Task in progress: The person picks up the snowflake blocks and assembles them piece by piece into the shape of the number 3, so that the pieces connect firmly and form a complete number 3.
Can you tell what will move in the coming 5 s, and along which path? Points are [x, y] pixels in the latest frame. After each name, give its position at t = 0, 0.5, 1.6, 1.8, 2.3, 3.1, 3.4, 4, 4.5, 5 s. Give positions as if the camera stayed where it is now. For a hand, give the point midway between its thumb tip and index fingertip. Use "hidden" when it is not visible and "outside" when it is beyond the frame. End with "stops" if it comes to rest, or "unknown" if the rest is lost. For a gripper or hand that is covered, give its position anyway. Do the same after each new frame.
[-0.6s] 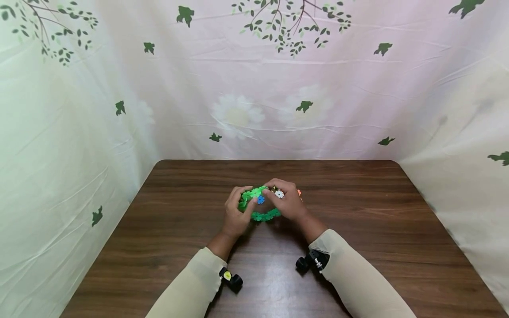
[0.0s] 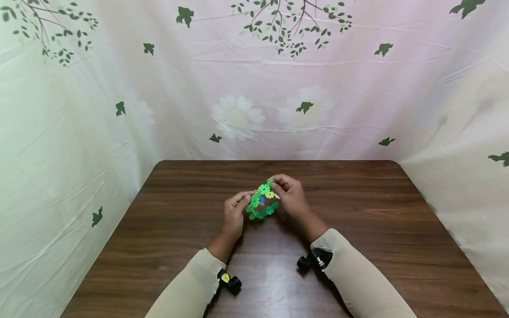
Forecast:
left hand: [256, 195] [263, 194] [256, 195] [255, 195] [253, 189] [256, 187] [264, 194] [265, 201] stops
right hand: [273, 183] [272, 179] [280, 179] [280, 180] [269, 188] [262, 203] [264, 202] [272, 193] [276, 192] [273, 197]

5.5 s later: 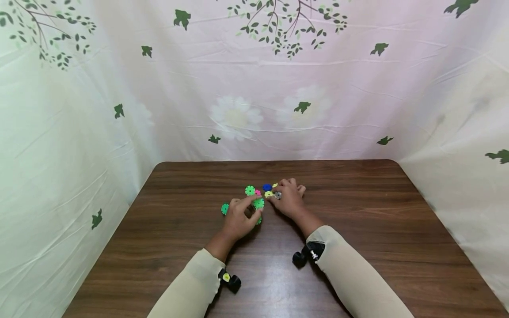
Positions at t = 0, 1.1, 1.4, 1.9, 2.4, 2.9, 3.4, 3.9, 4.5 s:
yellow snowflake block: [269, 194] [269, 196] [270, 197] [270, 196] [271, 195] [270, 203] [268, 205] stops
right hand: [273, 195] [273, 197] [273, 197] [274, 199] [274, 196] [274, 205] [272, 208] [273, 212] [273, 213]

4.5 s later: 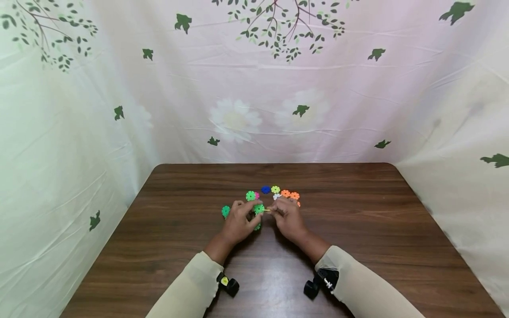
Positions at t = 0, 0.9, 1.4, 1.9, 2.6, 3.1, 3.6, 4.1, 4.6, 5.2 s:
yellow snowflake block: [275, 189] [275, 189] [275, 189] [275, 189] [274, 189] [275, 190] [277, 189] [277, 188] [279, 187] [277, 202]
right hand: [272, 215] [267, 211] [270, 209] [280, 194] [279, 187] [279, 188] [281, 189] [281, 187] [281, 185] [279, 202]

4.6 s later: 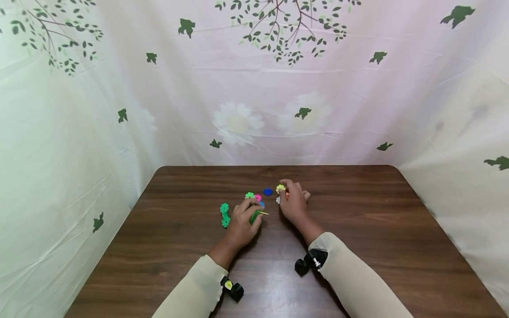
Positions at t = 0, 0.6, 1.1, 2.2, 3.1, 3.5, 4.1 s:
green snowflake block chain: [252, 216] [250, 217] [251, 217] [249, 217] [245, 212] stops
yellow snowflake block: [281, 189] [279, 204] [275, 212] [273, 217] [269, 215] stops
right hand: [283, 187] [281, 205] [277, 214] [275, 220] [277, 216] [284, 209] [276, 201]

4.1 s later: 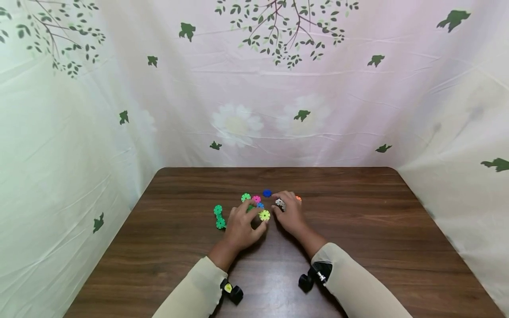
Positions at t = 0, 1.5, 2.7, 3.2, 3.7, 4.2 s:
yellow snowflake block: [265, 216] [254, 213] [257, 214] [259, 215] stops
light blue snowflake block: [261, 206] [260, 206] [269, 205] [270, 210] stops
left hand: [269, 218] [259, 216] [262, 216] [264, 217] [265, 218] [267, 220]
right hand: [275, 202] [264, 210] [270, 207] [271, 211] [272, 214] [270, 216]

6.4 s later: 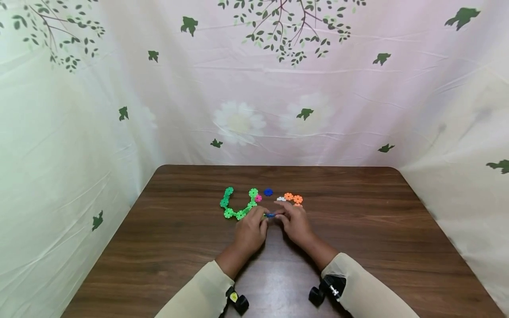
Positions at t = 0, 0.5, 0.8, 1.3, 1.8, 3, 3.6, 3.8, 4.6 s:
dark blue snowflake block: [268, 193] [268, 193] [268, 193] [268, 193] [268, 194] [279, 205] [276, 209] stops
right hand: [279, 210] [284, 205] [279, 196] [272, 191] [271, 196] [279, 206] [276, 210] stops

